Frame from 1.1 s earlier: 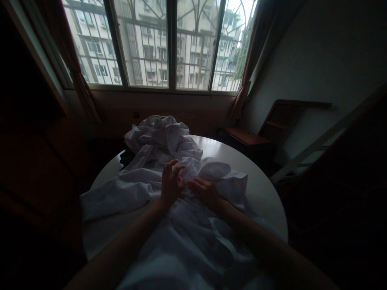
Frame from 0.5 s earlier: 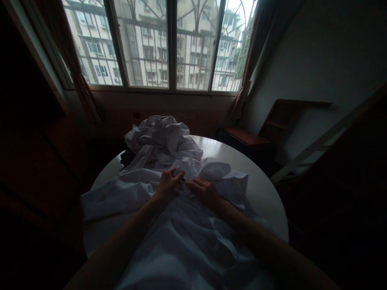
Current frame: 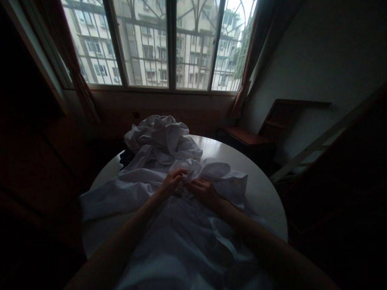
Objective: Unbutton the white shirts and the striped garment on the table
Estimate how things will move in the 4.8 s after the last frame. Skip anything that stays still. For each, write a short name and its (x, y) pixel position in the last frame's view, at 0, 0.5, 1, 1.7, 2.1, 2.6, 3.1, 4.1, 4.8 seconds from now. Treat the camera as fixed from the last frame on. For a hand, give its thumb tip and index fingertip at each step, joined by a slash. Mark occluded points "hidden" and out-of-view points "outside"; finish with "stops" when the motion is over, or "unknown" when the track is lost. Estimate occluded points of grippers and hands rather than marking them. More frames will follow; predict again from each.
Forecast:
left hand: (184, 176)/(189, 176) (181, 179)/(187, 177) (183, 175)/(182, 178) (187, 179)/(190, 175) (188, 182)/(190, 177) (190, 183)/(192, 180) (190, 182)/(189, 185) (163, 165)/(161, 162) (167, 173)/(168, 170)
right hand: (189, 189)/(186, 189) (191, 186)/(188, 185) (192, 186)/(189, 185) (195, 180)/(192, 181) (195, 181)/(192, 180) (194, 183)/(190, 182) (194, 183)/(190, 181) (224, 165)/(230, 154) (232, 166)/(231, 163)

